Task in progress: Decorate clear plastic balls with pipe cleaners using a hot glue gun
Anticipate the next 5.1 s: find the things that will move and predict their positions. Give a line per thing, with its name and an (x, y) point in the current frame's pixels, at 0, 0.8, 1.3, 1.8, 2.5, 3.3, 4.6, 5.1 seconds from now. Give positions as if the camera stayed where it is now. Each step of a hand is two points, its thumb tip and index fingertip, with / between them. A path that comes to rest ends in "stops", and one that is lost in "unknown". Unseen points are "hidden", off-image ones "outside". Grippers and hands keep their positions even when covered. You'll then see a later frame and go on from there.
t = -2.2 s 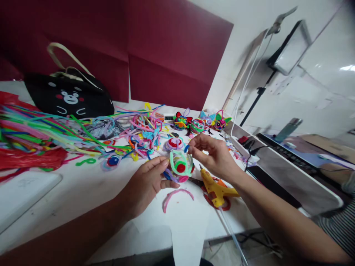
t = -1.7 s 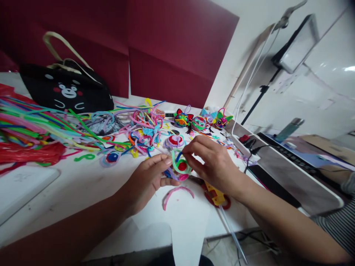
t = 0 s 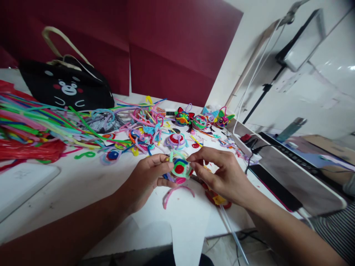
clear ball decorated with light green and red pipe cleaners: (179, 168) (177, 170) (177, 170) (177, 169) (172, 168) hidden hidden hidden
short blue pipe cleaner piece: (181, 160) (178, 163) (179, 162) (179, 161) (183, 154) (189, 163) (209, 163) (209, 169)
left hand: (178, 165)/(173, 167) (176, 163)/(172, 167) (175, 165)/(171, 166) (173, 163)/(170, 165) (165, 159)/(169, 159) (187, 162)/(182, 175) (210, 174)/(203, 183) (213, 178)/(203, 188)
right hand: (194, 166)/(187, 164) (190, 171)/(181, 169) (190, 169)/(181, 166) (189, 165)/(186, 167) (195, 159)/(192, 162) (196, 168)/(193, 171) (218, 169)/(215, 173) (214, 167)/(211, 173)

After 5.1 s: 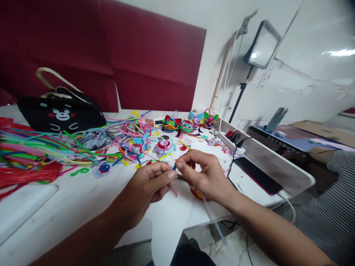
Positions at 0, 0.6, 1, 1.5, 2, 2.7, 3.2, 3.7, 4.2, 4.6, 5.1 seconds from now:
clear ball decorated with light green and red pipe cleaners: hidden hidden (156, 168) (154, 169) (155, 170) (160, 165) (169, 158) (167, 162) (163, 162) (162, 163) (161, 166)
short blue pipe cleaner piece: (175, 167) (175, 165) (177, 164) (173, 168) (171, 168) (173, 153) (170, 153) (166, 153) (162, 154) (160, 158) (160, 159)
left hand: (178, 173)/(171, 183) (175, 169)/(168, 180) (156, 156)/(157, 158) (160, 178)/(148, 165) (158, 179)/(150, 166) (161, 176)/(155, 154) (171, 169)/(164, 146) (158, 156)/(159, 158) (156, 155)/(158, 159) (158, 157)/(159, 160) (161, 161)/(157, 162)
right hand: (179, 164)/(178, 170) (178, 162)/(180, 167) (181, 164)/(182, 166) (177, 167)/(179, 170) (175, 168)/(177, 170) (174, 149)/(178, 151) (176, 142)/(180, 142) (171, 144)/(174, 144) (168, 151)/(167, 154) (166, 155)/(164, 158) (164, 158)/(162, 161)

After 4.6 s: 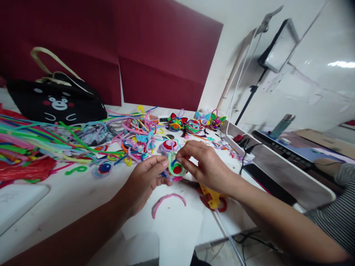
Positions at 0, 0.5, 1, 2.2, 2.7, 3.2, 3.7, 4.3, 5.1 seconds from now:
clear ball decorated with light green and red pipe cleaners: (175, 168) (174, 171) (174, 171) (171, 169) (168, 161) (170, 165) (167, 168) (165, 171) (167, 165)
short blue pipe cleaner piece: (174, 162) (173, 164) (175, 164) (172, 163) (168, 158) (171, 164) hidden hidden (164, 163)
left hand: (172, 161)/(171, 164) (175, 166)/(169, 166) (172, 165)/(169, 167) (170, 164)/(167, 166) (166, 158)/(161, 161) (170, 163)/(162, 165) (172, 165)/(161, 167) (170, 166)/(163, 168) (167, 163)/(158, 166)
right hand: (181, 159)/(178, 163) (179, 163)/(175, 165) (184, 166)/(174, 165) (187, 167)/(174, 164) (210, 171)/(200, 169) (186, 168)/(180, 167) (176, 167)/(173, 168) (174, 170)/(170, 169) (222, 191)/(217, 190)

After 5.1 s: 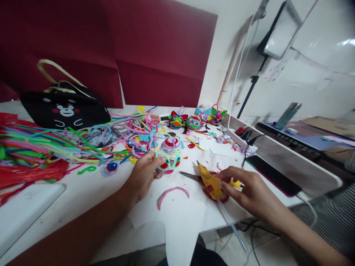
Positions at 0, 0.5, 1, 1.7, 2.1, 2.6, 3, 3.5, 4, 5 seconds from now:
yellow hot glue gun: (211, 183) (210, 181) (209, 182) (217, 175) (207, 184) (197, 185) (195, 186) (193, 185) (192, 186) (190, 190)
left hand: (167, 158)/(158, 161) (165, 156)/(157, 157) (157, 152)/(158, 151) (159, 152)/(156, 152) (163, 155)/(157, 156) (162, 155)/(156, 159) stops
right hand: (222, 181)/(217, 181) (228, 187)/(222, 179) (228, 187)/(214, 176) (226, 183)/(216, 166) (210, 193)/(202, 173) (198, 193)/(189, 176) (195, 195)/(188, 178) (194, 194)/(187, 177) (195, 197)/(189, 178) (195, 198)/(188, 182)

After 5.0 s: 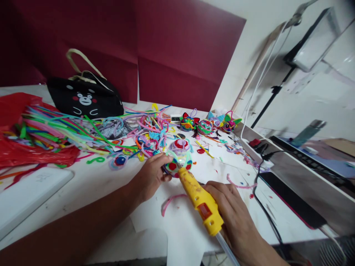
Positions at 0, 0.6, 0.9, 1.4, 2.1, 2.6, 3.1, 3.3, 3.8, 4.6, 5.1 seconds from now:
yellow hot glue gun: (201, 201) (201, 201) (201, 201) (200, 199) (203, 203) (200, 206) (195, 202) (194, 202) (190, 205) (187, 206) (190, 206)
right hand: (208, 212)/(201, 192) (207, 210)/(201, 191) (207, 209)/(201, 192) (206, 206)/(200, 193) (208, 210)/(202, 195) (205, 213)/(200, 196) (202, 207)/(196, 194) (202, 208)/(195, 195) (204, 208)/(194, 194) (205, 208)/(193, 198) (205, 211)/(195, 193)

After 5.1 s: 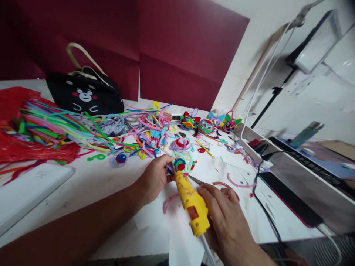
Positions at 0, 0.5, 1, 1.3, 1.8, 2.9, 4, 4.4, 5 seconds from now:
clear ball decorated with light green and red pipe cleaners: (181, 163) (181, 162) (185, 164) (186, 165) (189, 167) (186, 169) (186, 169) (185, 166) (180, 159)
short blue pipe cleaner piece: (180, 161) (180, 160) (182, 160) (184, 160) (186, 162) (185, 164) (185, 163) (183, 161) (172, 155)
yellow hot glue gun: (192, 204) (201, 209) (234, 187) (231, 178) (233, 187) stops
left hand: (175, 159)/(178, 161) (174, 158)/(176, 160) (176, 159)/(175, 159) (179, 163)/(175, 161) (184, 167)/(179, 164) (185, 168)/(179, 168) (181, 165)/(176, 164) (177, 159)/(181, 158) (170, 154)/(176, 154)
right hand: (207, 209)/(197, 191) (212, 217)/(204, 195) (245, 197)/(236, 181) (244, 188)/(233, 176) (205, 166)/(203, 168) (192, 165)/(193, 165) (192, 164)/(191, 165) (199, 155)/(198, 162) (222, 162)/(218, 165)

